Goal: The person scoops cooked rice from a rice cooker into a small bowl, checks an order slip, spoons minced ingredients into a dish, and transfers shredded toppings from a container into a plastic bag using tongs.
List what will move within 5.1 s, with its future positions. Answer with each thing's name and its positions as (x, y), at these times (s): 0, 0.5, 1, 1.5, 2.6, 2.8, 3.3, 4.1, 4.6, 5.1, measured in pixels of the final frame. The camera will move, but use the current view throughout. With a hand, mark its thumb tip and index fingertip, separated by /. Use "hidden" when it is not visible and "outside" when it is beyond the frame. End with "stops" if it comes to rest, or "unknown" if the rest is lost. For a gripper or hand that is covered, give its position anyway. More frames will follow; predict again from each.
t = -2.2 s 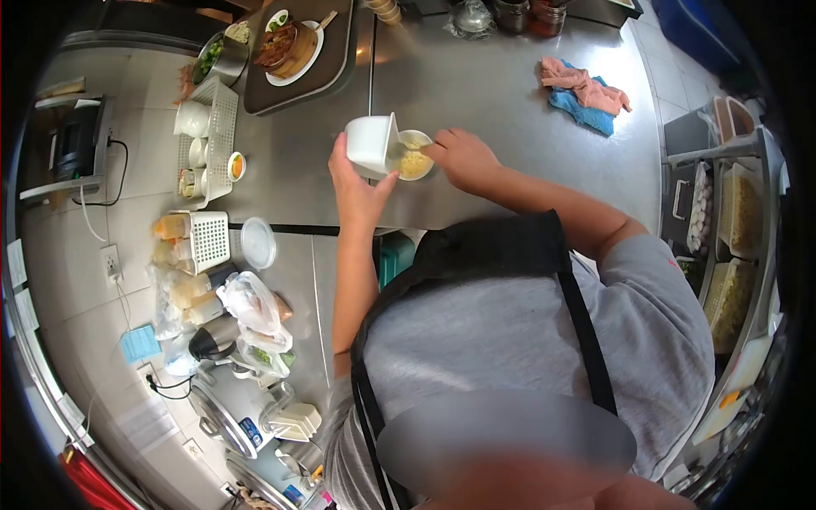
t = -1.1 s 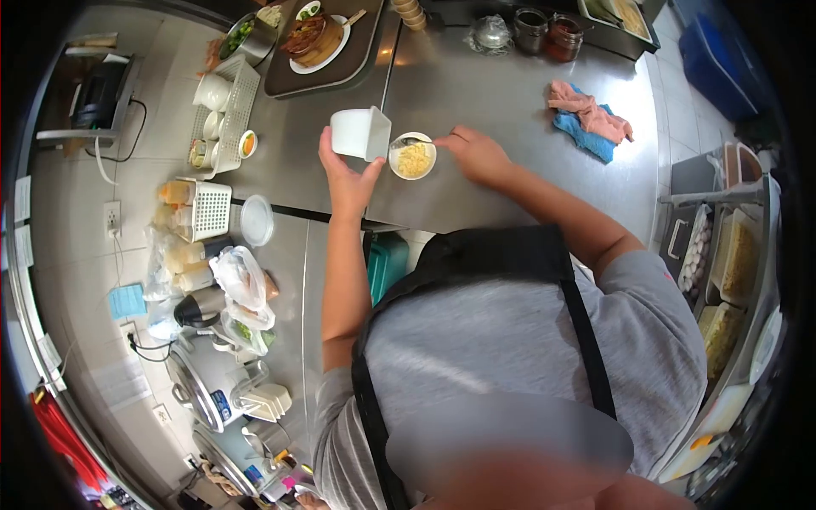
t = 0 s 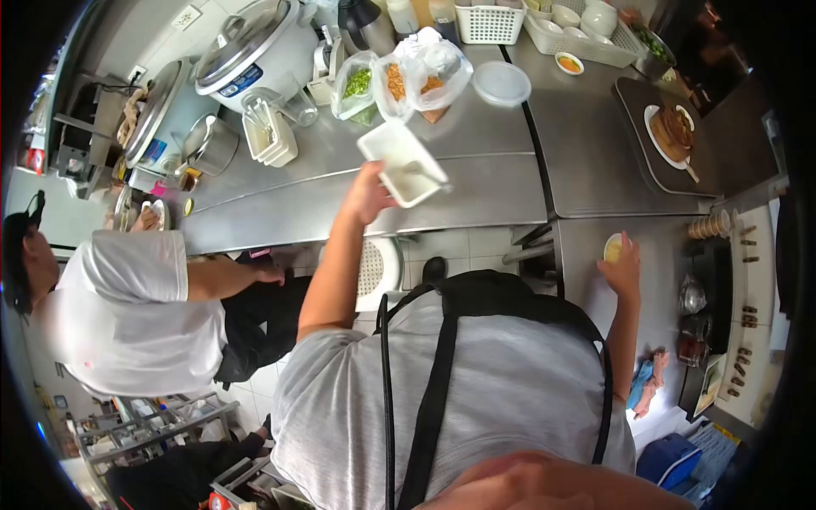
white rectangular plastic container: (402, 163) (268, 168) (249, 163) (233, 163) (183, 175) (183, 175) hidden hidden hidden hidden
small metal spoon: (423, 173) (307, 200) (289, 209) (282, 210) (246, 182) (211, 189) (218, 160) hidden hidden hidden
small white bowl of yellow minced food: (616, 250) (505, 130) (339, 124) (319, 118) stops
stack of white containers with spoons: (269, 135) (269, 135) (269, 135) (269, 135) (239, 133) (224, 151) (226, 170) (248, 128) stops
left hand: (381, 162)/(398, 160) (274, 191)/(282, 189) (270, 200)/(264, 204) (271, 206)/(267, 201) (247, 194)/(248, 199) (215, 202)/(217, 207) (220, 187)/(215, 188) (241, 133)/(230, 133) (211, 87)/(196, 86) outside
right hand: (603, 263)/(625, 231) (499, 146)/(506, 108) (346, 135)/(323, 106) (319, 131)/(313, 102) (236, 134)/(239, 128) (225, 153)/(226, 140) (228, 178)/(240, 146) (437, 156)/(456, 134) (500, 164)/(523, 140) (617, 209)/(625, 198)

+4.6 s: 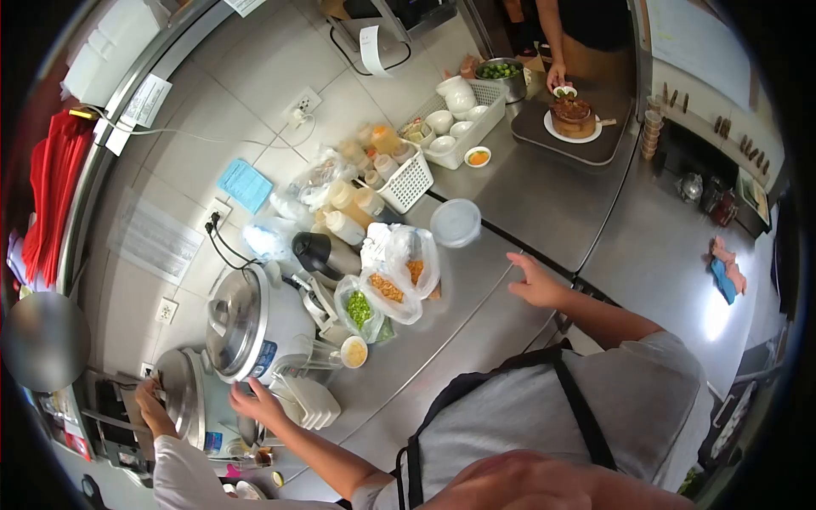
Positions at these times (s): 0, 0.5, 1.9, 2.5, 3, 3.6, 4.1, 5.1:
white paper order slip: hidden hidden outside (491, 107) (214, 41) hidden hidden hidden
white paper order slip: hidden hidden (466, 10) (496, 124) (518, 206) (533, 223) (531, 221) (518, 245)
left hand: (250, 380)/(233, 382) (316, 131)/(306, 130) (459, 20)/(457, 10) (480, 121)/(479, 112) (201, 53)/(202, 56) (206, 55)/(205, 61) (343, 316)/(354, 324) outside
right hand: (512, 287)/(511, 256) (600, 221)/(597, 207) (563, 173)/(561, 152) (495, 117)/(489, 119) (535, 199)/(537, 203) (549, 218)/(550, 222) (546, 216)/(545, 212) (539, 245)/(527, 225)

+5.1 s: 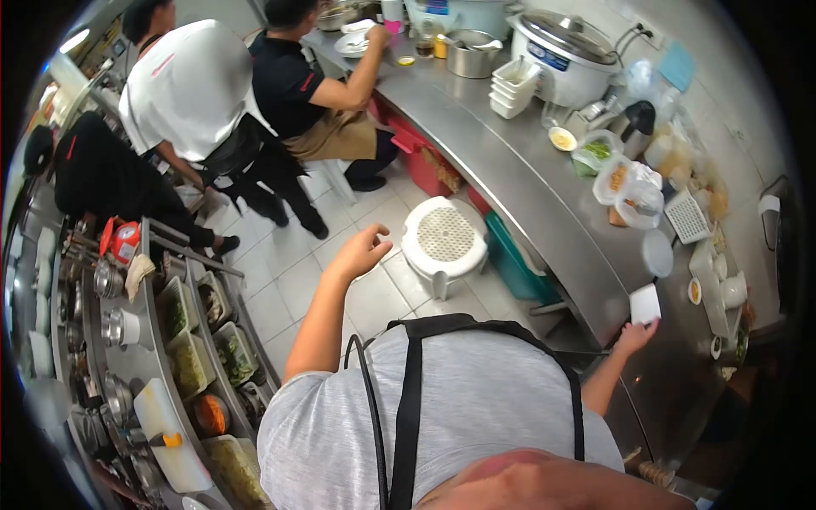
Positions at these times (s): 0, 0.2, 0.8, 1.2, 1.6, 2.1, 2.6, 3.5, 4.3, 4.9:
white paper order slip: (644, 305) (498, 242) (202, 297) (173, 273) (159, 261) (68, 259) (122, 196) (157, 146) (173, 92) (157, 100)
left hand: (391, 245)/(386, 234) (328, 266)/(321, 246) (193, 306)/(200, 310) (167, 282)/(176, 281) (156, 268)/(160, 269) (69, 267)/(71, 266) (118, 203)/(121, 199) (153, 150)/(156, 149) (171, 96)/(172, 94) (154, 102)/(154, 102)
right hand: (641, 324)/(656, 317) (511, 263)/(508, 247) (213, 277)/(215, 289) (177, 268)/(179, 270) (162, 249)/(164, 251) (195, 225)/(197, 225) (300, 271)/(308, 272) (247, 147)/(250, 148) (210, 88)/(214, 91) (160, 96)/(159, 98)

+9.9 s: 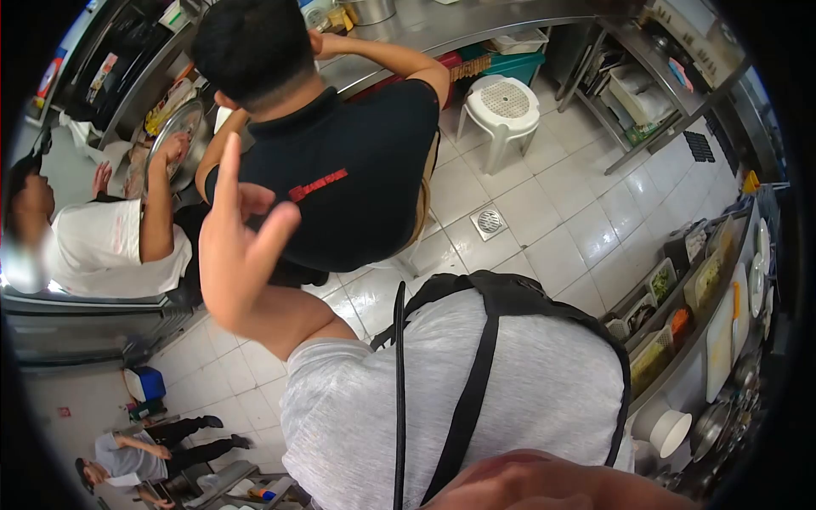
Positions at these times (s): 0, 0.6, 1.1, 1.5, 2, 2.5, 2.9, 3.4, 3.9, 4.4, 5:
left hand: (291, 206)/(234, 139) (309, 6)/outside outside outside outside outside outside outside outside outside outside
right hand: (410, 243)/(408, 237) (550, 216)/(550, 214) (595, 212)/(596, 212) (627, 221)/(625, 226) (658, 154)/(658, 156) (700, 143)/(701, 148) (709, 85)/(710, 88) (698, 73)/(702, 78) (696, 62)/(699, 66) (620, 28)/(621, 21) (594, 24)/(596, 18)

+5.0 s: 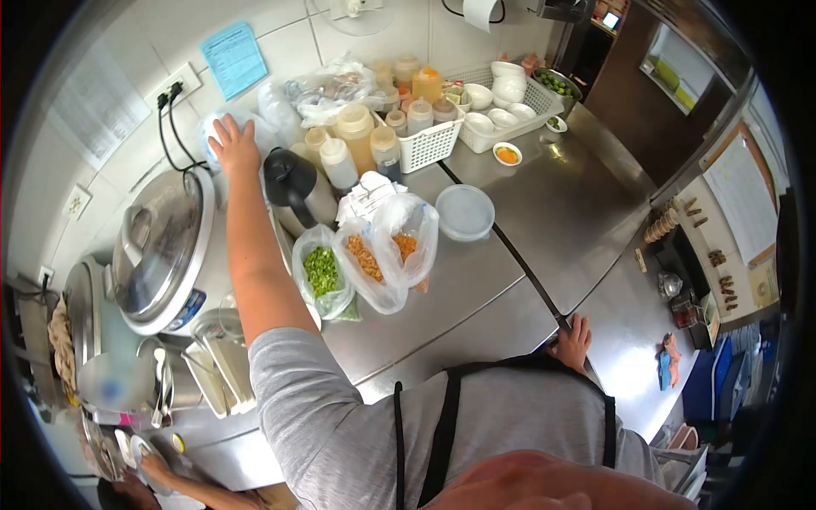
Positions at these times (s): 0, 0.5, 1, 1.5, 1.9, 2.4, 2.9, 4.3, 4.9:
clear plastic bag: (236, 131) (239, 136) (482, 159) (589, 305) (597, 320) (641, 349) (643, 353) (514, 305) (556, 302)
left hand: (243, 137)/(247, 120) (225, 111)/(226, 113) (562, 238)/(565, 229) (512, 304)/(517, 309) (577, 321)/(577, 324) (644, 374)/(655, 361) (633, 338)/(630, 327) (480, 281)/(476, 262) (525, 294)/(520, 276)
right hand: (550, 349)/(562, 328) (552, 348)/(561, 331) (556, 311)/(582, 267) (639, 310)/(634, 306) (637, 314)/(641, 307) (655, 347)/(653, 337) (666, 377)/(662, 371) (563, 334)/(552, 324) (588, 337)/(588, 323)

